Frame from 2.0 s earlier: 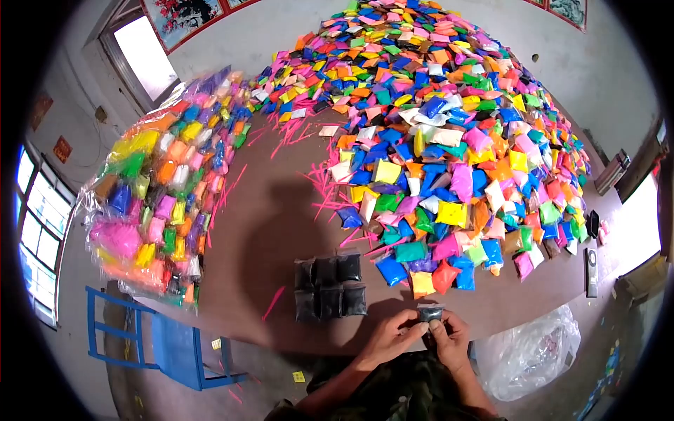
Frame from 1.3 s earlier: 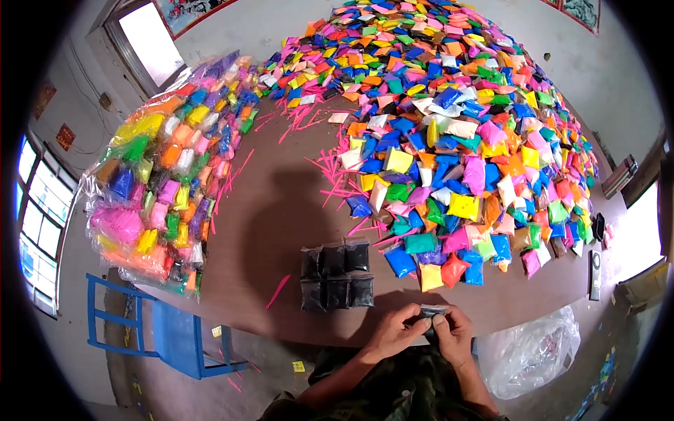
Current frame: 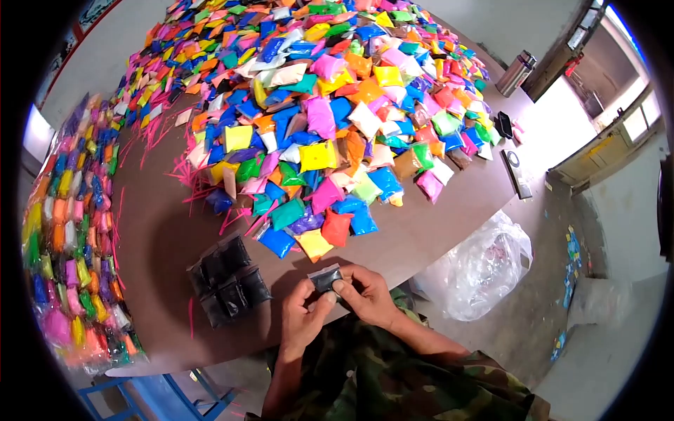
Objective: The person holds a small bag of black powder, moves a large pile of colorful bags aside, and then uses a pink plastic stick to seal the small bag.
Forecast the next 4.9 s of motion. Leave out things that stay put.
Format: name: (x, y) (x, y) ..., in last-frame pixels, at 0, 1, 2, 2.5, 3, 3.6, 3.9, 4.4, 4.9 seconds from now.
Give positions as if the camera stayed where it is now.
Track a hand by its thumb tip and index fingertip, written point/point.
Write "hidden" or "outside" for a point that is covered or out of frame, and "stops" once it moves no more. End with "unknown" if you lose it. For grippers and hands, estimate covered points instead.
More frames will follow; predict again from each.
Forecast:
right hand: (336, 285)/(334, 275) (335, 285)/(340, 287) (337, 283)/(337, 284) (333, 287)/(334, 285) (332, 288)/(332, 281) (334, 284)/(338, 285) (332, 286)/(337, 290) (332, 288)/(339, 292) (335, 281)/(332, 276)

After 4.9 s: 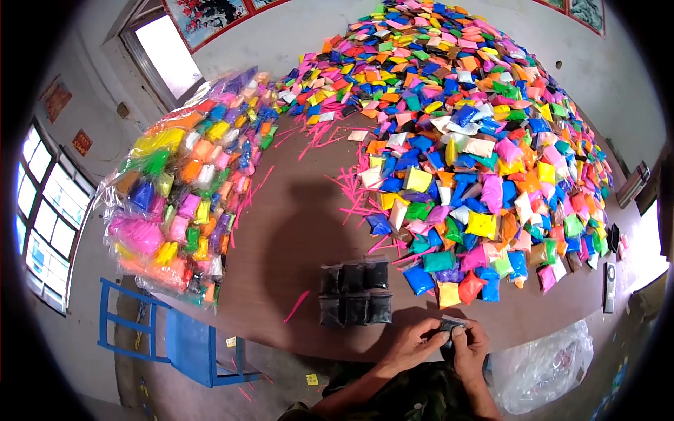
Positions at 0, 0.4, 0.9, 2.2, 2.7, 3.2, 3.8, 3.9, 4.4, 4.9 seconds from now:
left hand: (444, 336)/(444, 328) (446, 339)/(446, 328) (444, 335)/(444, 323) (437, 331)/(438, 325) (442, 335)/(439, 331) (447, 335)/(449, 330) (442, 332)/(441, 327) (441, 332)/(440, 328) (435, 325)/(435, 322) (441, 327)/(440, 325)
right hand: (457, 329)/(455, 325) (457, 329)/(457, 326) (453, 332)/(453, 328) (449, 336)/(446, 336) (452, 330)/(450, 320) (456, 328)/(456, 327) (451, 334)/(451, 332) (453, 332)/(453, 331) (449, 336)/(452, 335) (454, 336)/(457, 332)

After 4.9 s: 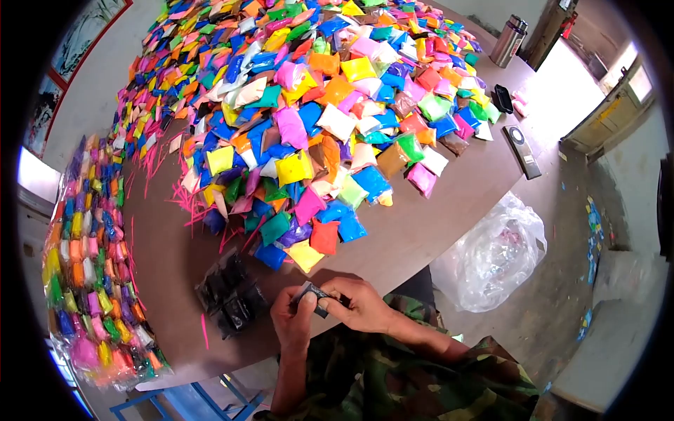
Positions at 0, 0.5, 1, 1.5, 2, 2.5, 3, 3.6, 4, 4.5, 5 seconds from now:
right hand: (323, 302)/(325, 295) (323, 300)/(321, 295) (324, 295)/(320, 289) (326, 291)/(321, 286) (325, 290)/(321, 284) (322, 298)/(322, 280) (319, 302)/(316, 289) (319, 302)/(319, 289) (320, 303)/(319, 294) (323, 305)/(321, 297) (322, 298)/(320, 289)

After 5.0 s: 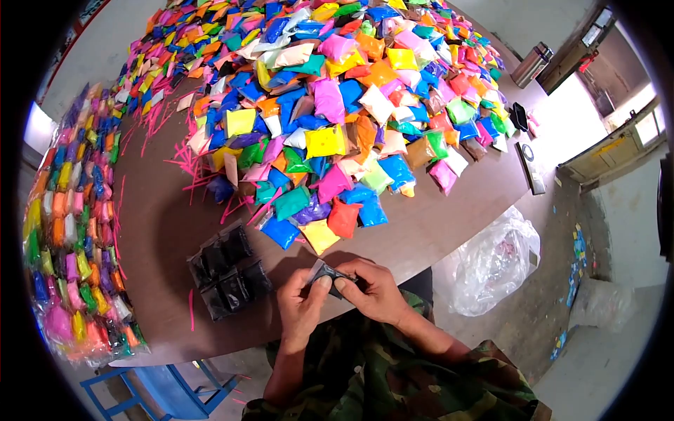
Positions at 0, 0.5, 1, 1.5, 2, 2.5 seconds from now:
left hand: (326, 280)/(324, 277) (327, 279)/(323, 271) (333, 281)/(331, 269) (340, 284)/(338, 272) (334, 281)/(332, 275) (329, 276)/(329, 271)

